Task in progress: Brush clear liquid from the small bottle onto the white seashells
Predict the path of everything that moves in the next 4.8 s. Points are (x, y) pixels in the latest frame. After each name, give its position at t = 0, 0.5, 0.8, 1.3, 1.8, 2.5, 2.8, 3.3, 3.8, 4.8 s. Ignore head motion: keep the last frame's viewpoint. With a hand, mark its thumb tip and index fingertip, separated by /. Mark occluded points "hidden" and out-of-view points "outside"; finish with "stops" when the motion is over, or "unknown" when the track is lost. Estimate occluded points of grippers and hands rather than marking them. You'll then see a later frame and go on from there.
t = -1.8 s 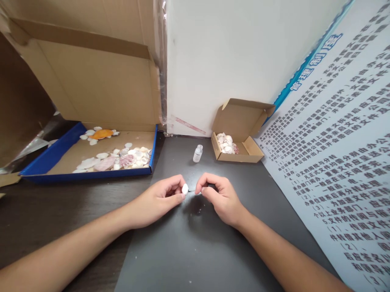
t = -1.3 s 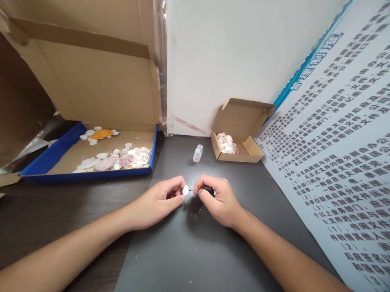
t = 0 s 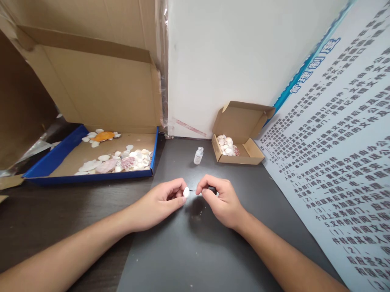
black bottle cap with brush: (207, 190) (207, 190) (205, 191) (203, 193) (205, 193) (200, 197) (201, 193) (208, 188) stops

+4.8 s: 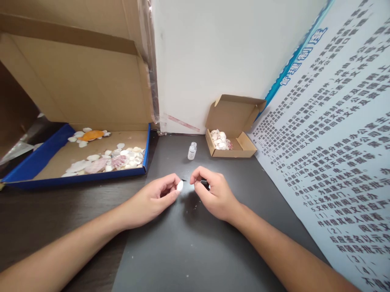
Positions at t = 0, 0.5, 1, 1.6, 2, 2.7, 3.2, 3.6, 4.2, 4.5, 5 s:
small white seashell: (180, 186) (180, 185) (179, 185) (180, 184) (179, 184) (180, 183) (179, 185) (179, 184) (178, 183) (177, 180) (175, 176)
left hand: (185, 189)/(178, 196) (185, 188)/(178, 195) (184, 189)/(179, 194) (184, 188)/(179, 193) (183, 188)/(179, 193) (184, 188)/(179, 193) (185, 188)/(179, 193) (184, 188)/(178, 192) (184, 187)/(174, 190) (183, 185)/(173, 188) (179, 178)/(172, 183)

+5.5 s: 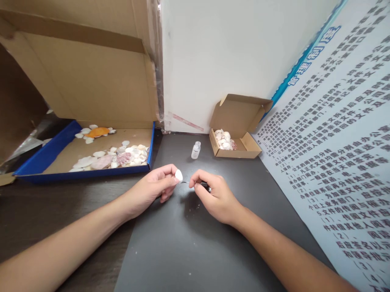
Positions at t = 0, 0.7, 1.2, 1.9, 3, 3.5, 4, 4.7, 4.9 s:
black bottle cap with brush: (201, 185) (201, 186) (199, 186) (202, 183) (199, 180) (203, 178) (208, 177) (204, 180) (204, 179)
left hand: (183, 177)/(177, 182) (182, 177)/(176, 181) (186, 184)/(180, 186) (187, 185)/(181, 189) (186, 183)/(182, 187) (186, 183)/(183, 186) (188, 181)/(183, 189) (188, 180)/(182, 183) (188, 180)/(182, 184)
right hand: (198, 186)/(192, 190) (199, 189)/(194, 194) (199, 187)/(193, 193) (201, 186)/(195, 192) (198, 182)/(194, 187) (202, 180)/(199, 184) (206, 182)/(201, 184) (203, 184)/(197, 185) (203, 183)/(197, 184)

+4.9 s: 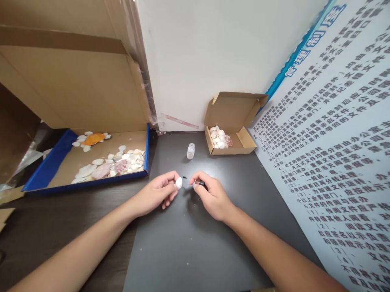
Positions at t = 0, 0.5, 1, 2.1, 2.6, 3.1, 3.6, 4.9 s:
small white seashell: (179, 182) (178, 183) (178, 184) (181, 192) (177, 183) stops
black bottle cap with brush: (198, 182) (194, 191) (197, 184) (191, 185) (183, 180) (186, 181) (193, 187) (198, 183)
left hand: (183, 186)/(178, 188) (179, 185)/(176, 189) (178, 187)/(175, 190) (182, 197)/(186, 199) (179, 187)/(180, 189) (177, 191)/(181, 191) (178, 188)/(183, 189) (183, 183)/(177, 188)
right hand: (197, 187)/(192, 188) (194, 194)/(190, 198) (197, 190)/(193, 193) (185, 192)/(185, 169) unknown

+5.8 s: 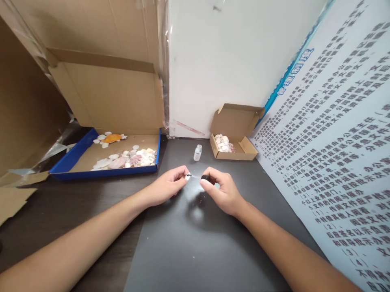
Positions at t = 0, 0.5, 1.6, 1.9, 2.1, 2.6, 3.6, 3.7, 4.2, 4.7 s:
left hand: (193, 176)/(186, 182) (193, 177)/(186, 181) (187, 176)/(184, 178) stops

